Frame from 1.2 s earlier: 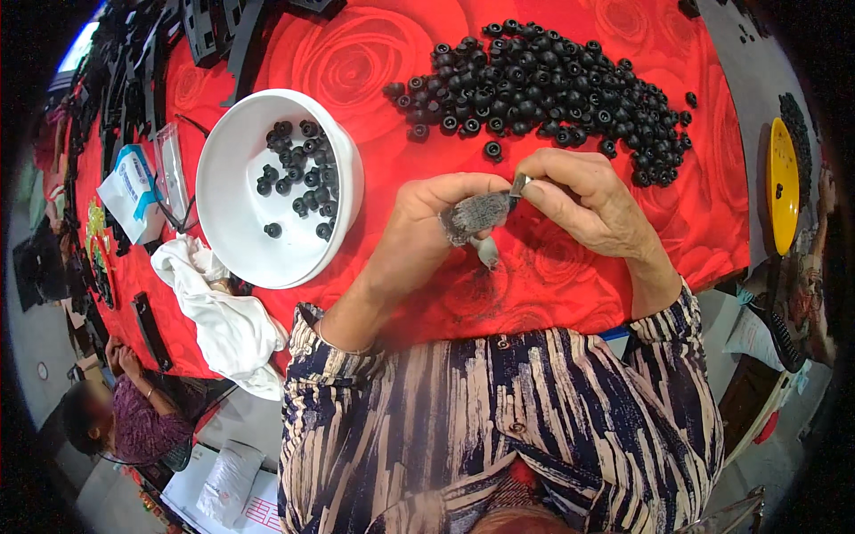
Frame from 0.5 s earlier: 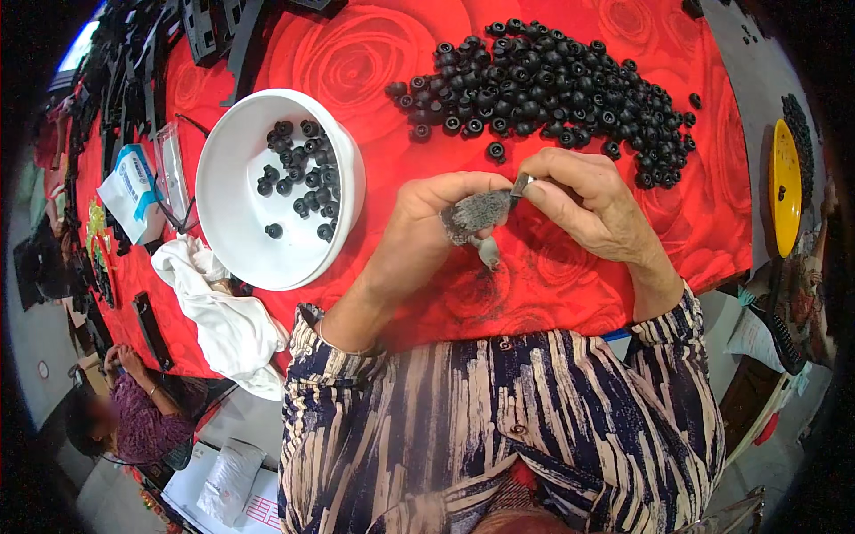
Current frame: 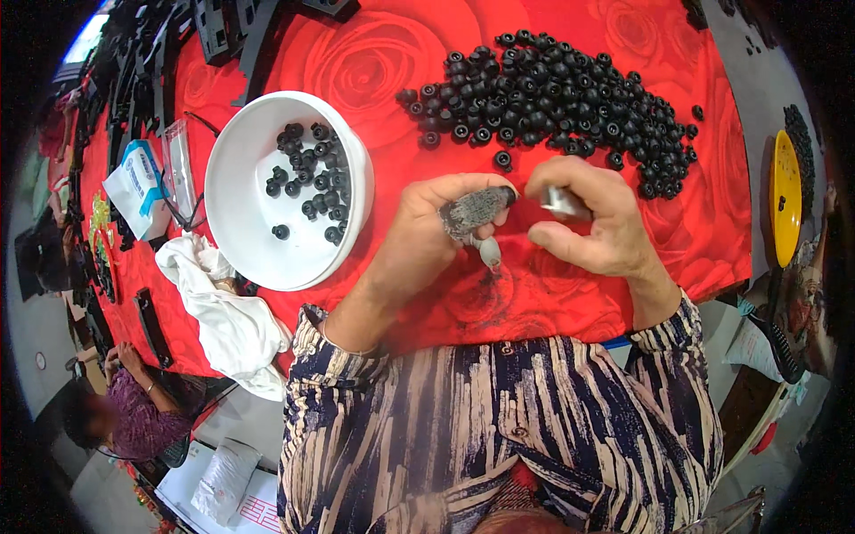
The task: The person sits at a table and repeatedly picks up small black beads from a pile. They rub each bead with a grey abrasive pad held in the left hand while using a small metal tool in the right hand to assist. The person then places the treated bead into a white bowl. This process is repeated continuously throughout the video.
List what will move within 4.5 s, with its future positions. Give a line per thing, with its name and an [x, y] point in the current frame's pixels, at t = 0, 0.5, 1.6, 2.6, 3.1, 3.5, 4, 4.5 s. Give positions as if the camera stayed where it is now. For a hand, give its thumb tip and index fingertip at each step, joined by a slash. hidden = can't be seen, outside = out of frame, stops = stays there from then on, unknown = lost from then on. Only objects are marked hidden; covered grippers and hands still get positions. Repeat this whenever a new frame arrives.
small metal blade tool: [561, 203] [555, 260] [560, 262] [563, 178] [579, 223] [574, 230] [568, 233] [563, 281]
black bead: [509, 195] [516, 209] [518, 208] [364, 173] hidden hidden hidden hidden
black bead: [502, 160] [502, 160] [502, 160] [520, 169] [525, 210] [518, 221] [518, 236] [522, 234]
grey abrasive pad: [474, 212] [486, 223] [487, 222] [333, 233] [489, 231] [482, 228] [480, 248] [484, 244]
left hand: [490, 202]/[510, 187] [495, 205]/[522, 210] [495, 209]/[519, 193] [358, 186]/[353, 140] [502, 216]/[521, 194] [490, 207]/[513, 197] [495, 223]/[522, 216] [506, 237]/[527, 212]
right hand: [533, 227]/[533, 192] [529, 231]/[526, 198] [525, 229]/[532, 206] [529, 183]/[525, 163] [525, 229]/[526, 199] [522, 238]/[516, 202] [522, 253]/[517, 220] [521, 247]/[527, 217]

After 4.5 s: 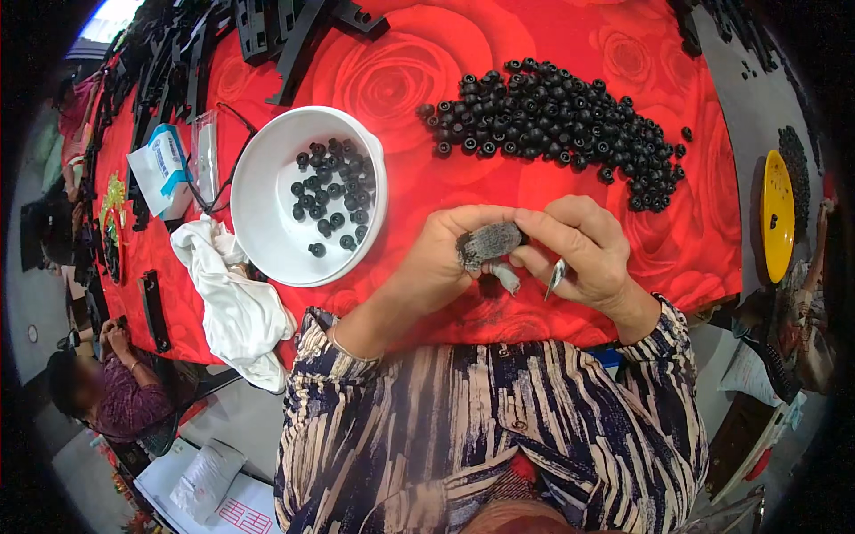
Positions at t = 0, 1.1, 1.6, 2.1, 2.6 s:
small metal blade tool: [556, 276] [549, 264] [536, 198] [526, 204] [526, 207]
black bead: [521, 234] [512, 217] [506, 211] [514, 219] [515, 218]
left hand: [507, 237]/[527, 218] [498, 225]/[514, 212] [493, 224]/[511, 204] [496, 230]/[518, 211] [499, 228]/[516, 211]
right hand: [520, 247]/[525, 217] [528, 241]/[527, 219] [541, 204]/[534, 191] [536, 208]/[531, 202] [535, 214]/[530, 206]

